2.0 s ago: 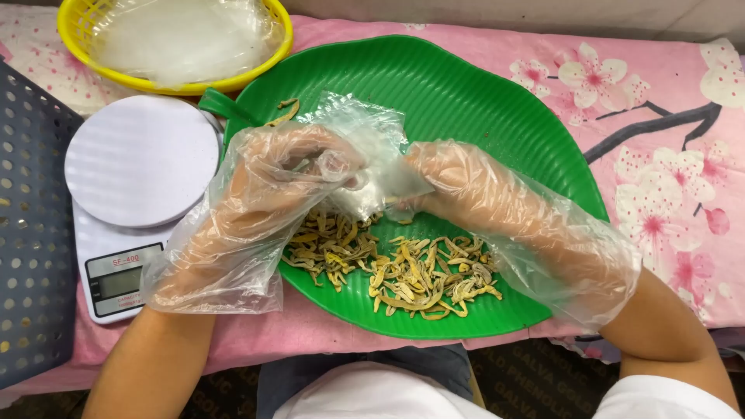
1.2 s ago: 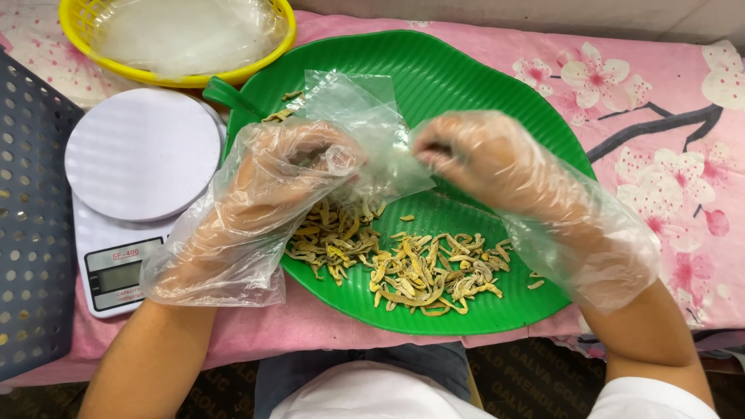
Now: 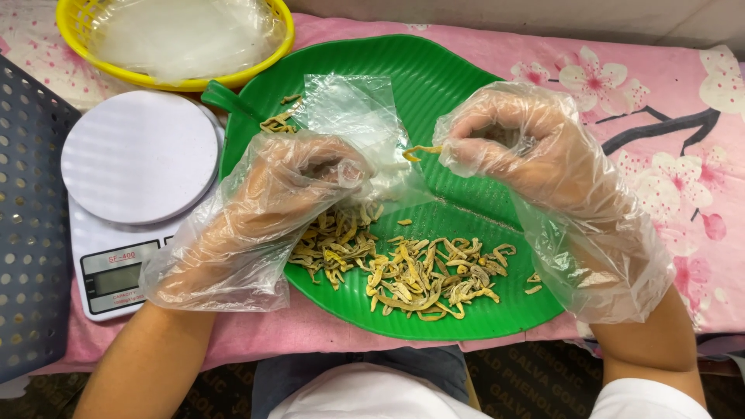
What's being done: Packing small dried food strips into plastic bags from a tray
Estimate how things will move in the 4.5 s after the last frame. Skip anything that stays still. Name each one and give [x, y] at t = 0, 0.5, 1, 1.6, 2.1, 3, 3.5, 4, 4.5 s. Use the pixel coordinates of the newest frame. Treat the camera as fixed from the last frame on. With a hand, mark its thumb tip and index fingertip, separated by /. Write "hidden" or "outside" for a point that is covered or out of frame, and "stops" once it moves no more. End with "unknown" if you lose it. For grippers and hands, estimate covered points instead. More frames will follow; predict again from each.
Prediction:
curved yellow dried strip: [421, 151] [420, 154] [419, 156] [418, 161] [416, 159] [429, 151] [423, 165] [409, 169] [401, 163]
left hand: [359, 169]/[363, 176] [354, 173]/[361, 176] [353, 178]/[359, 181] [365, 175]/[364, 183] [354, 176]/[361, 178] [354, 178]/[369, 178] [345, 180]/[370, 176] [365, 179]/[370, 180] [371, 175]/[376, 179]
right hand: [450, 146]/[455, 148] [450, 149]/[455, 153] [446, 152]/[452, 157] [443, 157]/[449, 163] [440, 156]/[446, 161] [455, 153]/[460, 153] [450, 160]/[453, 165] [434, 161]/[436, 157] [423, 164]/[422, 152]

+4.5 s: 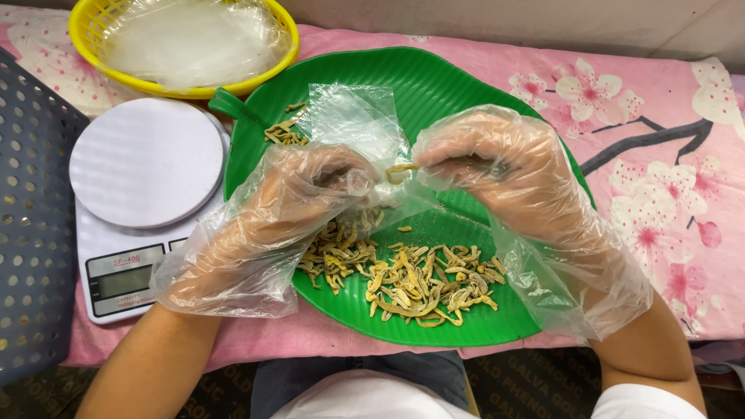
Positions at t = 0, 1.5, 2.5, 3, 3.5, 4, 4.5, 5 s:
small clear plastic bag: [393, 189] [388, 188] [380, 180] [374, 175] [393, 193] [384, 193] [387, 185] [378, 153]
curved yellow dried strip: [402, 170] [389, 177] [390, 164] [386, 159] [395, 173] [392, 173] [398, 169] [385, 145]
left hand: [373, 181]/[377, 186] [368, 174]/[374, 182] [360, 156]/[361, 183] [357, 149]/[359, 171] [376, 176]/[389, 182] [370, 171]/[379, 180] [363, 159]/[368, 175] [359, 160]/[362, 156]
right hand: [422, 171]/[422, 159] [417, 165]/[423, 162] [422, 173]/[413, 150] [417, 182]/[423, 173] [427, 160]/[435, 159] [420, 184]/[412, 165] [453, 129]/[440, 133] [398, 244]/[399, 178]

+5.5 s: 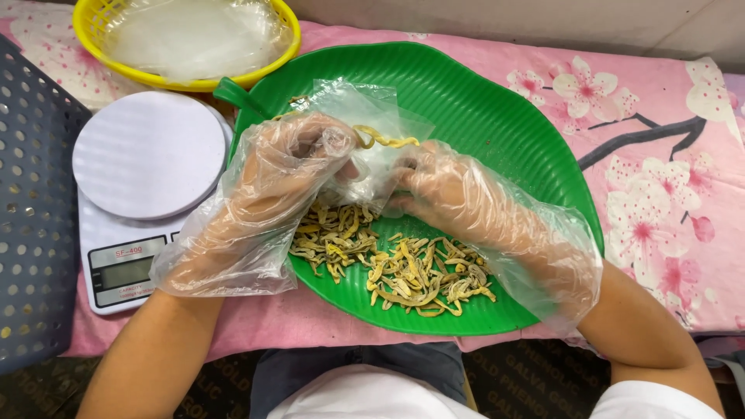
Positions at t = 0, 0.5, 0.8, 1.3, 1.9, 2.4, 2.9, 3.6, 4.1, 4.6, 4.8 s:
small clear plastic bag: [382, 145] [391, 177] [390, 182] [382, 163] [391, 160] [382, 150] [360, 113] [376, 121] [391, 150] [400, 169] [402, 170]
curved yellow dried strip: [385, 140] [400, 164] [401, 167] [393, 146] [391, 158] [390, 160] [374, 127] [383, 141] [396, 167] [405, 185] [406, 186]
short brown dried strip: hidden [430, 117] [407, 138] [399, 140] hidden hidden hidden hidden hidden hidden hidden
small clump of dried strips: hidden hidden hidden hidden hidden hidden hidden hidden [445, 128] [431, 133] [421, 142]
left hand: [362, 166]/[364, 149] [368, 157]/[368, 168] [364, 159]/[368, 169] [357, 136]/[363, 149] [367, 151]/[379, 143] [370, 155]/[371, 137] [352, 125]/[357, 145] [360, 135]/[364, 153] [366, 152]/[369, 166] [372, 174]/[372, 181] [374, 176]/[373, 180]
right hand: [390, 205]/[392, 190] [455, 125]/[455, 115] [429, 138]/[428, 129] [430, 145]/[420, 120] [422, 142]/[428, 139] [423, 143]/[427, 137] [410, 159]/[422, 173] [406, 188]/[392, 165] [464, 124]/[459, 106] [449, 135]/[448, 119] [437, 143]/[436, 130]

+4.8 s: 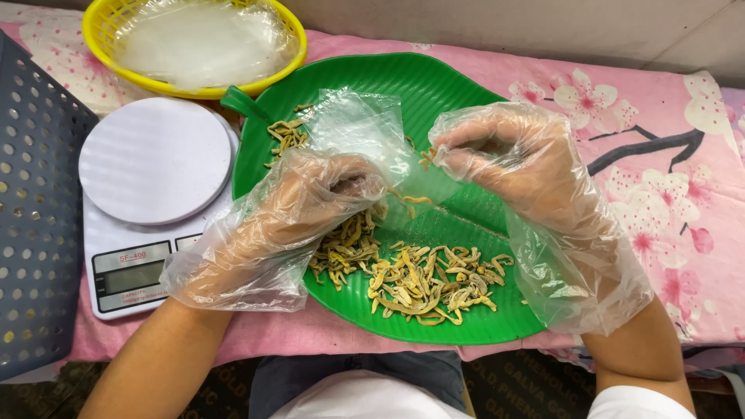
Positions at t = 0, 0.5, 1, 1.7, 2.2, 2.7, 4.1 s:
small clear plastic bag: [407, 183] [407, 184] [409, 180] [403, 156] [396, 164] [403, 171] [411, 172]
curved yellow dried strip: [411, 198] [412, 202] [408, 200] [406, 175] [388, 180] [403, 187] [408, 190]
small clump of dried strips: [427, 156] [423, 157] [415, 194] hidden hidden hidden hidden
left hand: [380, 188]/[379, 191] [381, 195]/[386, 192] [382, 191]/[386, 187] [370, 162]/[389, 168] [361, 159]/[369, 173] [355, 168]/[364, 182] [393, 189]/[396, 195]
right hand: [443, 158]/[442, 144] [439, 163]/[439, 148] [432, 160]/[443, 159] [440, 153]/[448, 147] [414, 180]/[413, 172] [422, 171]/[421, 174] [426, 167]/[422, 174]

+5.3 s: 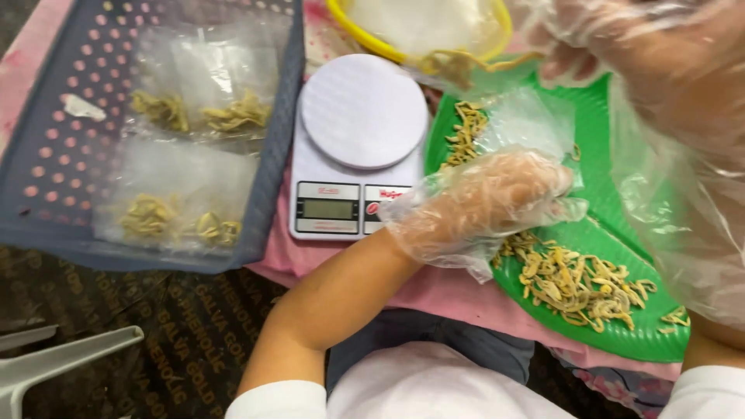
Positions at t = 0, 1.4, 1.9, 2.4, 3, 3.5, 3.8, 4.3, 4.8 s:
pile of dried food strips: [576, 285] [576, 285] [576, 285] [576, 285] [579, 294] [551, 277] [569, 268] [571, 242] [556, 233]
pile of dried food strips: [468, 157] [468, 157] [468, 157] [485, 184] [537, 227] [552, 227] [561, 217] hidden hidden
left hand: [572, 215]/[569, 182] [526, 189]/[543, 167] [526, 103]/[517, 124] [533, 96]/[526, 115] [524, 143]/[512, 134] [552, 286]/[545, 247] [563, 269]/[538, 194] [551, 227]/[524, 203] [534, 274]/[529, 194]
right hand: outside/[604, 24] [588, 40]/[596, 64] [532, 274]/[516, 195] [526, 227]/[530, 175] [590, 281]/[584, 227] [584, 283]/[591, 251] [586, 309]/[593, 225] [634, 242]/[623, 232] [579, 259]/[575, 229]

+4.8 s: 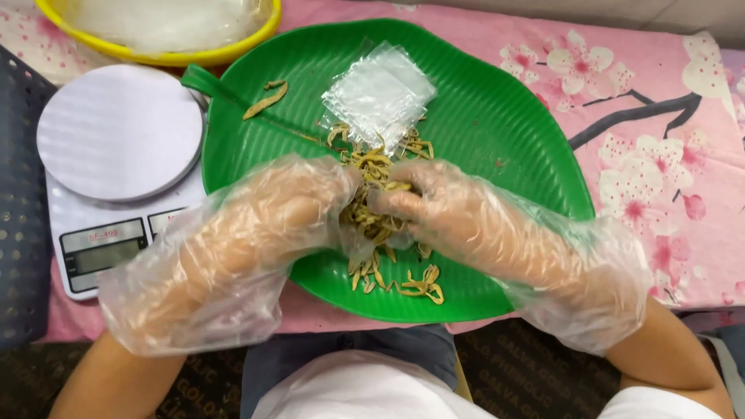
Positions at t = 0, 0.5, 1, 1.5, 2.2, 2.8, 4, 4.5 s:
stack of small clear bags: [378, 97] [378, 97] [378, 97] [378, 97] [378, 97] [378, 97] [374, 86] [364, 108]
pile of dried food strips: [378, 204] [382, 203] [368, 188] [362, 194] [362, 194] [384, 203] [393, 204] [393, 204]
left hand: [355, 255]/[340, 172] [346, 282]/[292, 238] [358, 254]/[349, 217] [281, 175]/[266, 95] [332, 213]/[323, 130] [359, 252]/[375, 168] [341, 119]/[317, 49] [325, 106]/[323, 112]
right hand: [411, 223]/[381, 197] [481, 283]/[507, 234] [409, 235]/[417, 217] [499, 272]/[531, 218] [403, 233]/[385, 169] [430, 238]/[407, 203] [413, 85]/[411, 71] [404, 85]/[396, 65]

